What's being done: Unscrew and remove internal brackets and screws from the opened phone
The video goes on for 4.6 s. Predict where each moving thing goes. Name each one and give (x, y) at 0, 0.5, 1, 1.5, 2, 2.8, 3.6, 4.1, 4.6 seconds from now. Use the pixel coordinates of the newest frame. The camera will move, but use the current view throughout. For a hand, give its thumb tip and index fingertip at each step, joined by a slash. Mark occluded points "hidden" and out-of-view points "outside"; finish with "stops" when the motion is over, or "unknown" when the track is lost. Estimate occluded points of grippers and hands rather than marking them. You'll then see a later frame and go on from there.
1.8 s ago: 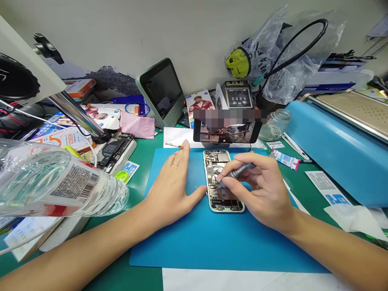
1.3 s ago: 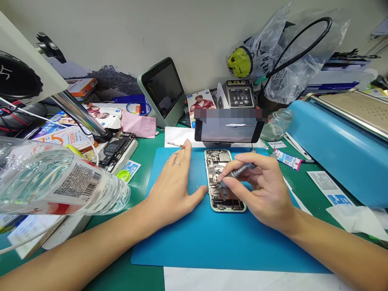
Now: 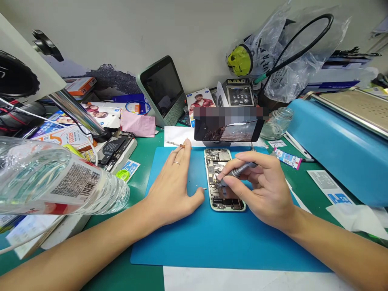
left hand: (200, 185)/(191, 140) (201, 185)/(192, 139) (200, 184)/(191, 140) (201, 182)/(190, 141) (199, 185)/(190, 141) (200, 185)/(190, 142) (207, 185)/(191, 141) (210, 187)/(194, 142) (211, 187)/(197, 141)

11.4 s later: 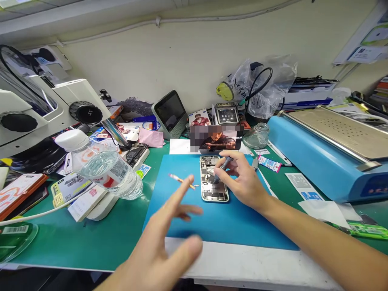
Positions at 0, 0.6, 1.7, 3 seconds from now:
lit cigarette: hidden (188, 151) (191, 152) (167, 142)
small silver metal bracket: (204, 173) (204, 173) (204, 173) (176, 169)

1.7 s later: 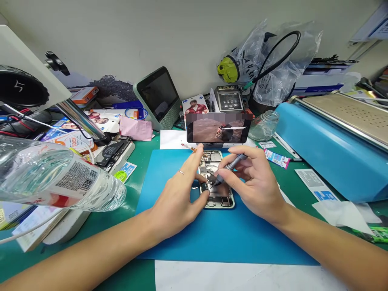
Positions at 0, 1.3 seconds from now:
lit cigarette: (189, 147) (155, 134)
small silver metal bracket: (203, 172) (168, 167)
left hand: (205, 190)/(206, 146) (167, 170)/(167, 131)

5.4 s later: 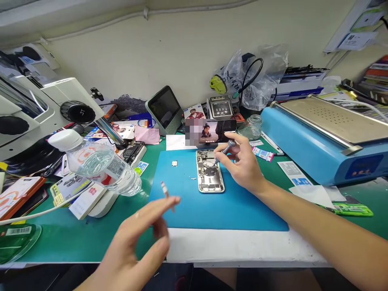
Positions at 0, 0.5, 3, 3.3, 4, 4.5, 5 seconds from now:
gray precision screwdriver: (225, 150) (232, 145) (248, 161) (248, 161) (248, 161) hidden hidden
gray precision screwdriver: hidden hidden (259, 169) (258, 169) (259, 166) (239, 157) (231, 158)
lit cigarette: (167, 195) (185, 153) stops
left hand: (175, 216)/(180, 190) (197, 183)/(192, 151) (197, 187)/(191, 153) stops
right hand: (217, 154)/(223, 136) (224, 150)/(231, 131) (261, 165)/(248, 168) (260, 164)/(246, 165) (251, 165)/(243, 160) (234, 165)/(235, 144) (229, 164)/(231, 146)

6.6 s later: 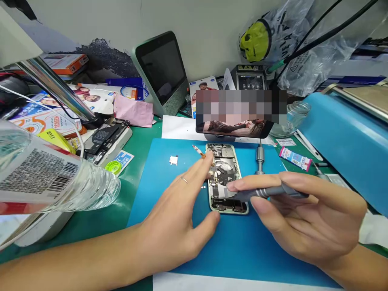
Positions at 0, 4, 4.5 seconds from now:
gray precision screwdriver: (267, 192) (307, 184) (307, 184)

